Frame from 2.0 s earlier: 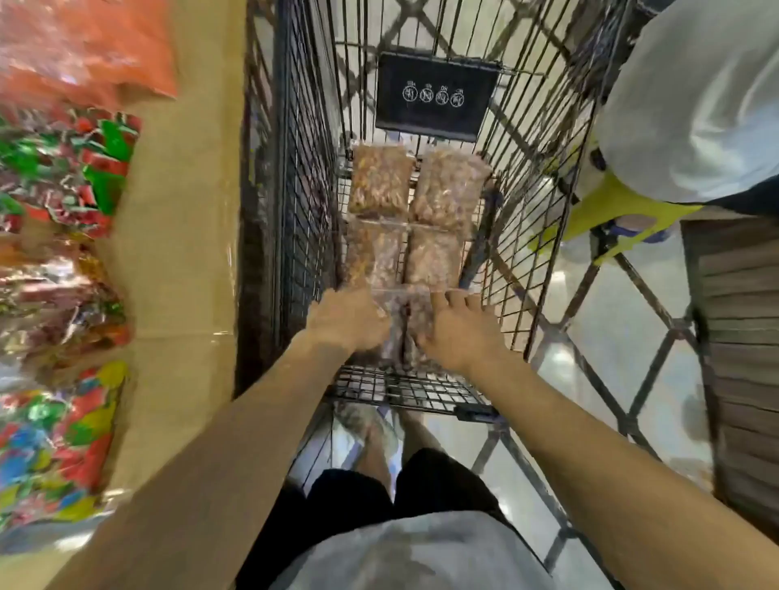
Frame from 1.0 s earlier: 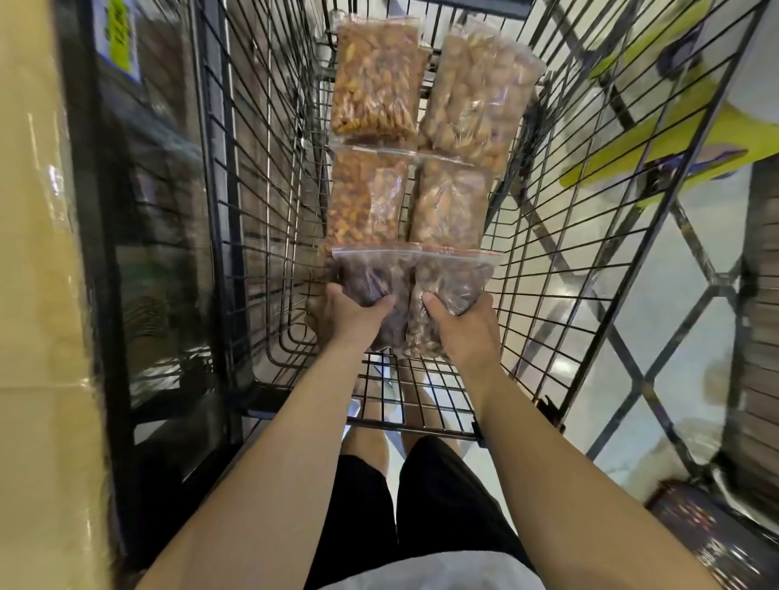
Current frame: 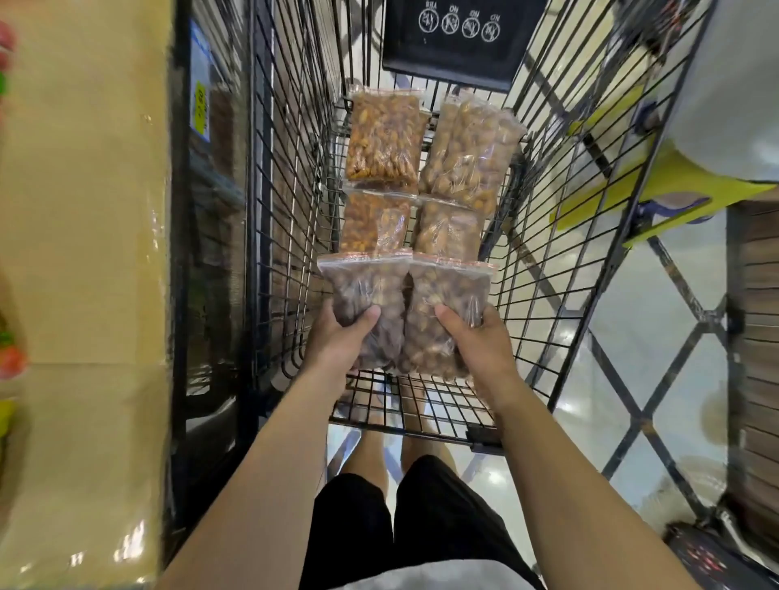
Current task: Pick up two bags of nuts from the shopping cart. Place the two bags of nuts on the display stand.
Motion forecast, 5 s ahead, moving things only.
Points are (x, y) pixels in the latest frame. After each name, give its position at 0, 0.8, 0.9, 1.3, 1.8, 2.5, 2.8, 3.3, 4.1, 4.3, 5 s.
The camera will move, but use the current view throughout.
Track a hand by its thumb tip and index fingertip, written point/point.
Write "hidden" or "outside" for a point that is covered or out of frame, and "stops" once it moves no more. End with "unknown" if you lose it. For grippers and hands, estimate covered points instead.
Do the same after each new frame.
zip bag of round brown nuts: (368, 308) outside hidden hidden hidden hidden hidden hidden hidden hidden outside
zip bag of round brown nuts: (444, 316) (617, 5) hidden hidden hidden hidden hidden hidden hidden hidden outside
right hand: (432, 310)/(447, 304) outside unknown

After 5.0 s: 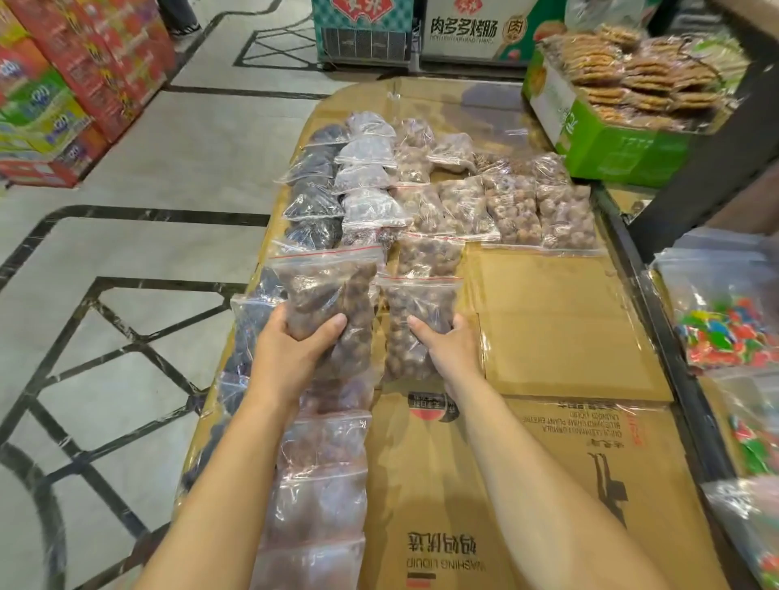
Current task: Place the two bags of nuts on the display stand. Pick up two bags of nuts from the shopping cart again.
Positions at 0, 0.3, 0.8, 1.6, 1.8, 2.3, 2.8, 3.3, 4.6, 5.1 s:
zip bag of round brown nuts: (329, 314) (338, 320) (388, 343) (435, 406) (430, 410) (432, 417) (451, 456) (451, 456) (451, 456) hidden
zip bag of round brown nuts: (419, 328) (420, 329) (439, 329) (439, 329) (439, 329) (439, 329) (439, 329) hidden hidden hidden
left hand: (346, 319)/(326, 301) (352, 327)/(335, 308) (411, 354)/(385, 325) (427, 397)/(407, 381) (423, 401)/(406, 389) (438, 408)/(401, 392) (479, 419)/(444, 370) (572, 481)/(531, 392) outside outside
right hand: (408, 310)/(454, 308) (404, 311)/(448, 307) (429, 331)/(432, 320) (445, 403)/(445, 398) (441, 407)/(440, 404) (436, 405)/(446, 401) (517, 431)/(533, 393) (651, 520)/(694, 467) outside outside

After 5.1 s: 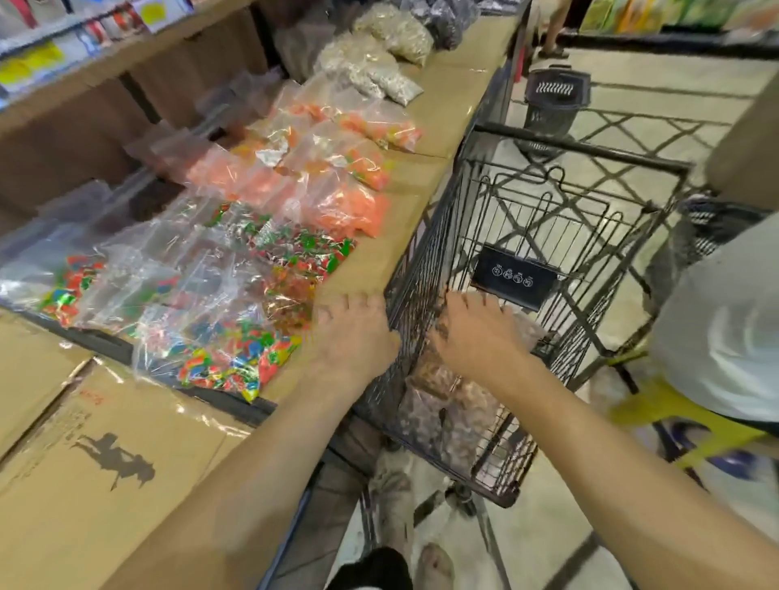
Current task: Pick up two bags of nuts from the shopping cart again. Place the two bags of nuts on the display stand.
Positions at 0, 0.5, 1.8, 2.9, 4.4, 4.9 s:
zip bag of round dark brown nuts: (421, 417) (421, 417) (418, 416) (419, 416) (460, 238) (366, 252)
zip bag of round brown nuts: (464, 440) (464, 440) (461, 445) (461, 438) (529, 259) (463, 245)
left hand: (394, 330)/(370, 301) (436, 322)/(423, 301) (427, 414)/(400, 407) (428, 409)/(416, 415) (460, 238)/(446, 232) (363, 248)/(343, 244)
right hand: (429, 332)/(451, 299) (463, 324)/(490, 295) (449, 422)/(477, 456) (450, 419)/(459, 434) (529, 239)/(536, 241) (443, 222)/(449, 213)

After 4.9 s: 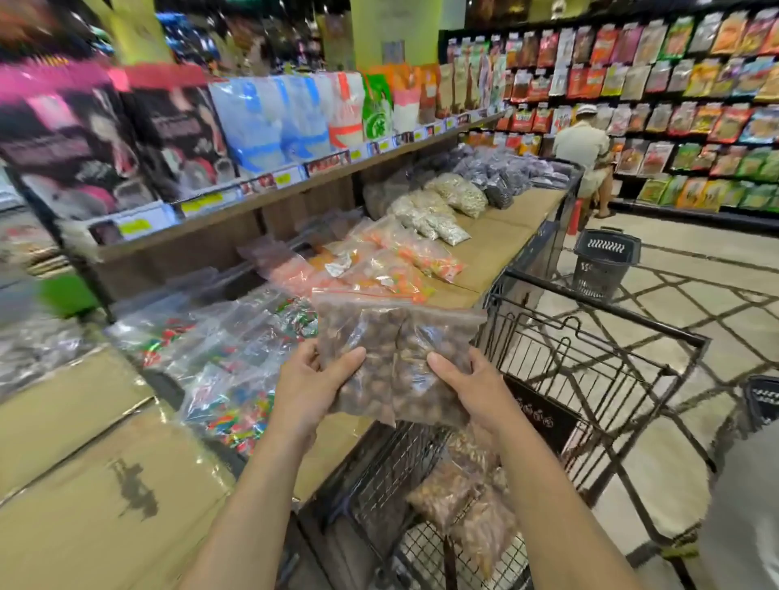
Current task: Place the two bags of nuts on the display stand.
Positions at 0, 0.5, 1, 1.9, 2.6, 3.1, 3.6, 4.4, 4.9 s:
zip bag of round dark brown nuts: (358, 355) (80, 439) outside outside outside outside outside outside outside
zip bag of round brown nuts: (435, 365) (221, 400) outside outside outside outside stops
left hand: (362, 352)/(350, 347) (106, 425)/(93, 420) outside outside outside outside outside outside outside
right hand: (420, 345)/(440, 340) (215, 389)/(233, 373) outside outside outside outside outside outside outside

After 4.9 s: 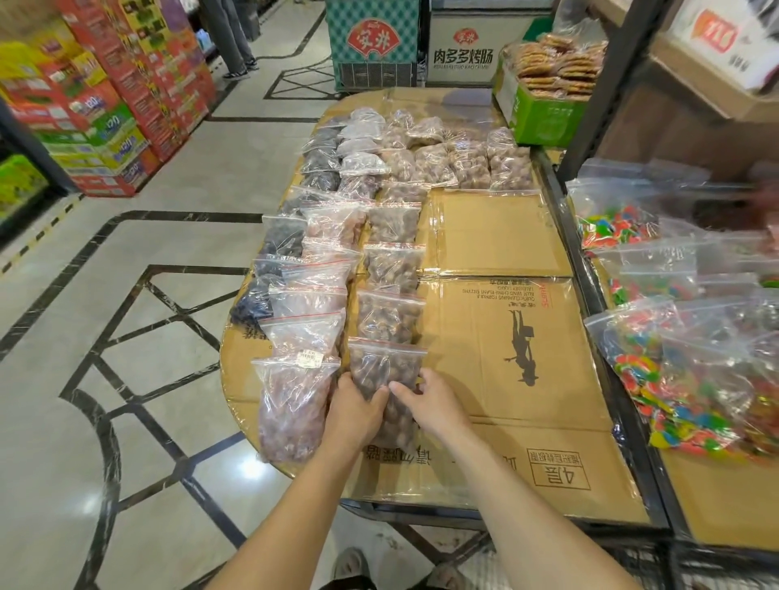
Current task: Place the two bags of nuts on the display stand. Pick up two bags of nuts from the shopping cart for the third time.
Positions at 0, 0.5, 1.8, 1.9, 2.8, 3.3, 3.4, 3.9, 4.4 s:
zip bag of round dark brown nuts: (386, 392) (431, 416) stops
left hand: (388, 387)/(361, 380) (429, 382)/(401, 359) outside outside outside outside outside outside outside
right hand: (390, 381)/(401, 377) (467, 377)/(484, 351) outside outside outside outside outside outside outside

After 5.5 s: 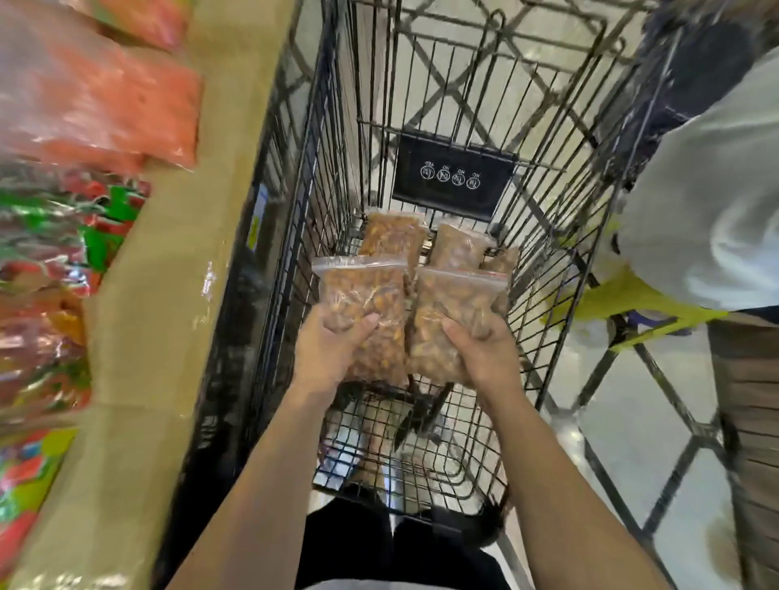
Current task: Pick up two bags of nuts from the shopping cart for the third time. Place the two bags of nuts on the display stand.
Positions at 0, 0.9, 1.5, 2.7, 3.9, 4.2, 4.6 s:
zip bag of orange-brown nuts: (363, 319) outside hidden hidden outside outside outside
zip bag of pale tan nuts: (452, 326) (110, 453) hidden hidden outside outside outside
left hand: (378, 311)/(355, 313) outside unknown
right hand: (441, 325)/(457, 324) outside/(99, 356) unknown

